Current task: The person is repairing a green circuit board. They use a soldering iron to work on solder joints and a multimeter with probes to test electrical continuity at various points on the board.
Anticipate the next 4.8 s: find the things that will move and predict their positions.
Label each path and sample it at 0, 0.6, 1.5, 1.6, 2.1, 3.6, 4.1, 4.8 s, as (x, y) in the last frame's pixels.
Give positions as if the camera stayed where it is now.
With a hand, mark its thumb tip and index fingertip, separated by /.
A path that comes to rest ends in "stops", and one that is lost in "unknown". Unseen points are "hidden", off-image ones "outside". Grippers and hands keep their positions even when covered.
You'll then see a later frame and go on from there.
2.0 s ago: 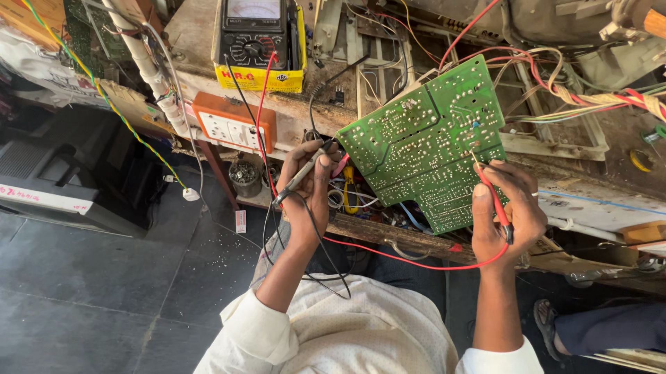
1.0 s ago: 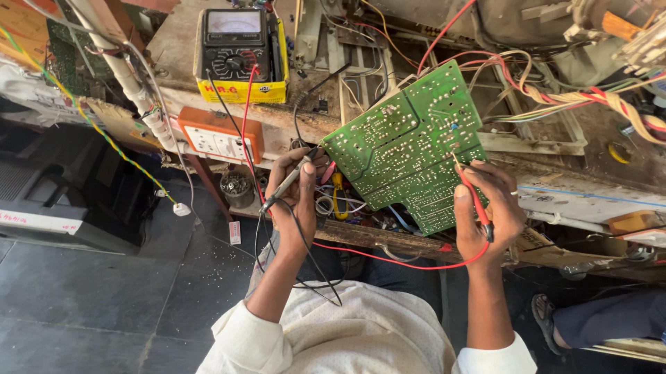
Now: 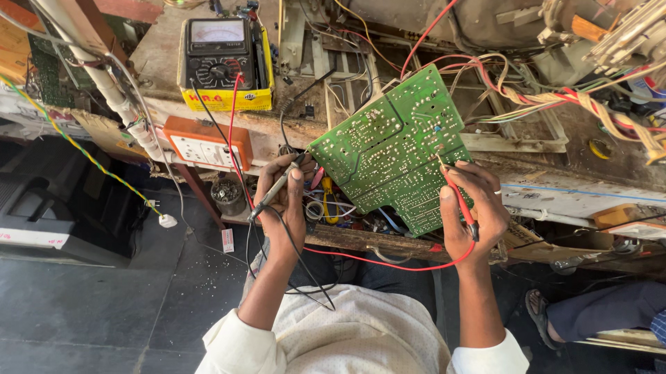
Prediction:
green circuit board: (394, 152) (394, 152) (394, 152) (394, 152) (394, 152) (420, 157) (420, 157) (418, 165)
red multimeter probe: (460, 199) (458, 201) (462, 201) (463, 202) (472, 285) (455, 312) stops
left hand: (296, 171)/(294, 158) (296, 172)/(293, 159) (299, 172)/(297, 159) (300, 172)/(297, 159) (304, 173)/(301, 161) (406, 86)/(391, 74) (414, 83)/(414, 75) (423, 87)/(416, 86)
right hand: (446, 187)/(451, 173) (444, 187)/(449, 174) (447, 188)/(453, 175) (448, 191)/(453, 177) (458, 266)/(463, 256) (488, 233)/(492, 209) (477, 227)/(482, 203) (478, 222)/(463, 218)

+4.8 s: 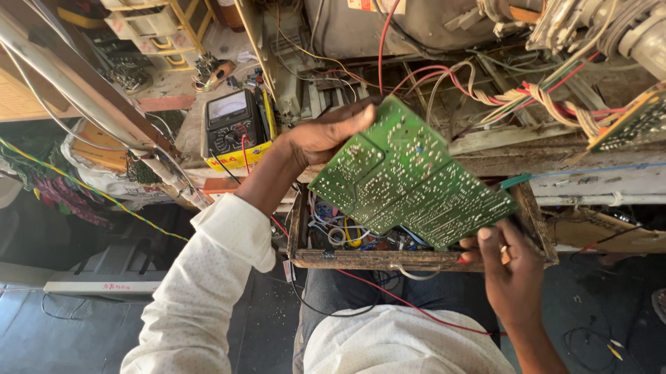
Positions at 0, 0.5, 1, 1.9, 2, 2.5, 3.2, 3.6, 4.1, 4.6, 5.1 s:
green circuit board: (408, 177) (404, 179) (404, 181) (408, 180) (411, 180) (412, 172) (389, 183) (406, 173) (413, 176) (413, 175) (413, 159)
left hand: (366, 110)/(387, 101) (367, 100)/(398, 118) (361, 111)/(388, 104) (369, 106)/(402, 124) (370, 106)/(403, 123) (375, 108)/(410, 124) (357, 133)/(353, 104) (393, 112)/(380, 117) (399, 112)/(386, 122) (388, 120)/(385, 124) (415, 91)/(393, 99)
right hand: (482, 225)/(470, 222) (475, 229)/(467, 223) (473, 233)/(465, 227) (480, 231)/(474, 219) (483, 231)/(477, 219) (484, 228)/(479, 224) (522, 227)/(521, 210) (511, 216)/(506, 212) (516, 212)/(512, 205) (528, 208)/(526, 197) (502, 224)/(501, 212)

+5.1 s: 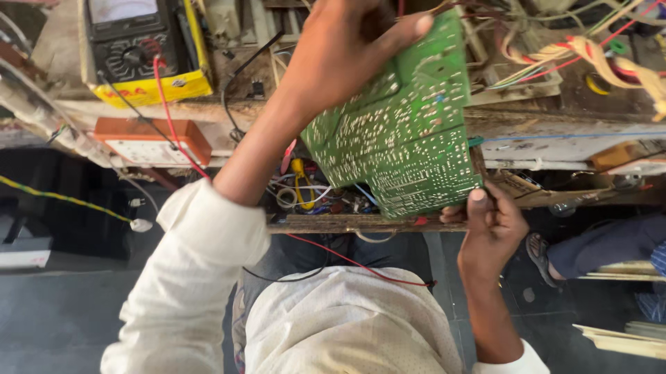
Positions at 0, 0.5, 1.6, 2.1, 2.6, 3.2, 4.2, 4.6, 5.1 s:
green circuit board: (401, 119) (396, 121) (390, 130) stops
soldering iron: hidden hidden hidden hidden (576, 214) (489, 183) (465, 183) (465, 180) (472, 177)
red toothbrush: (288, 158) (288, 158) (288, 158) (288, 158) (288, 158) (283, 148) (276, 161) (278, 167) (276, 166)
left hand: (420, 29)/(383, 37) (398, 38)/(376, 36) (270, 174)/(263, 169) (257, 178)/(257, 167) (288, 165)/(278, 153) (278, 164)/(270, 170) (273, 171)/(273, 159) (279, 176)/(269, 169) (282, 184)/(272, 181)
right hand: (477, 193)/(472, 179) (476, 203)/(475, 185) outside unknown

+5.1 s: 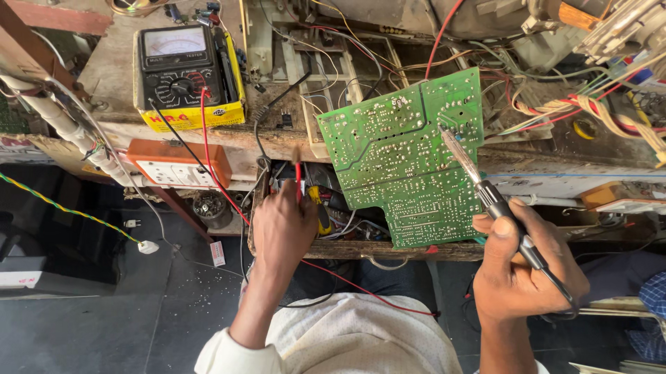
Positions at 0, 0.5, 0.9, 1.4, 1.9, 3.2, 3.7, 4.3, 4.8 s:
soldering iron: (489, 195) (498, 195) (500, 198) (502, 192) (504, 193) (511, 212) (607, 221) (645, 213) (620, 214)
red toothbrush: (299, 182) (314, 154) (415, 127) (422, 126) (426, 123) (376, 145) (350, 161) (306, 161) (315, 178)
left hand: (305, 198)/(296, 195) (322, 172)/(318, 152) (394, 151)/(402, 124) (410, 140)/(401, 131) (413, 138)/(403, 134) (359, 163)/(351, 158) (340, 171)/(335, 166) (311, 172)/(303, 170) (322, 185)/(313, 181)
right hand: (511, 213)/(519, 202) (518, 212)/(527, 200) (520, 215)/(527, 204) (518, 211)/(526, 199) (524, 214)/(532, 201) (544, 234)/(545, 220) (644, 231)/(615, 233) (663, 209)/(641, 209) outside

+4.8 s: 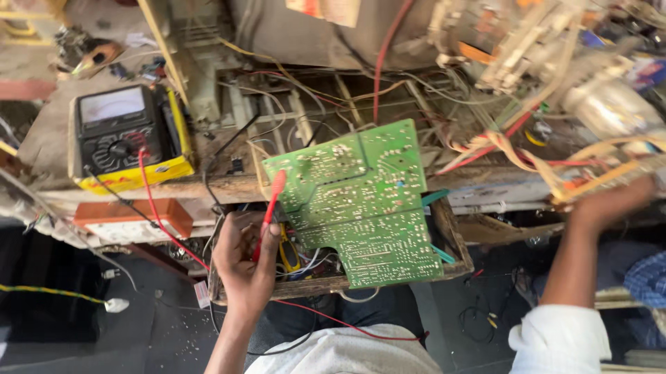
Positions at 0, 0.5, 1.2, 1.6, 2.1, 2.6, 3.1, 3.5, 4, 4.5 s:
soldering iron: (578, 220) (540, 231) (495, 203) (493, 206) (496, 204) (539, 223) (497, 236) (433, 248) (427, 244) (435, 248)
red toothbrush: (268, 215) (272, 218) (270, 222) (272, 221) (305, 201) (356, 210) (293, 190) (282, 197) (279, 193) (276, 192)
left hand: (273, 225)/(264, 221) (276, 229)/(266, 223) (272, 235)/(263, 224) (271, 235)/(263, 224) (298, 220)/(295, 205) (337, 225)/(343, 212) (291, 206)/(283, 201) (279, 207)/(271, 203) stops
right hand: (622, 168)/(625, 160) (633, 246)/(609, 259) (552, 203)/(524, 212) (550, 206)/(518, 217) (546, 200)/(520, 234) (608, 230)/(564, 249) (535, 254)/(529, 243) (452, 264)/(471, 251) (428, 259)/(453, 246) (453, 268)/(474, 253)

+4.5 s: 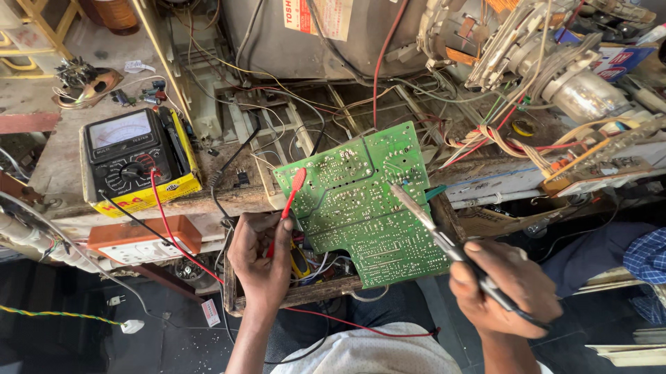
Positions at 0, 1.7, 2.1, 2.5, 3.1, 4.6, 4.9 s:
red multimeter probe: (435, 333) (435, 333) (414, 327) (400, 339) (344, 352) outside outside
black multimeter probe: hidden hidden hidden hidden hidden outside (312, 333)
red toothbrush: (286, 210) (255, 284) stops
left hand: (287, 221)/(280, 220) (287, 345)/(296, 335) (290, 323)/(298, 301) (257, 280)/(248, 269) (244, 340)/(256, 340) outside/(369, 358) (342, 318)/(339, 291)

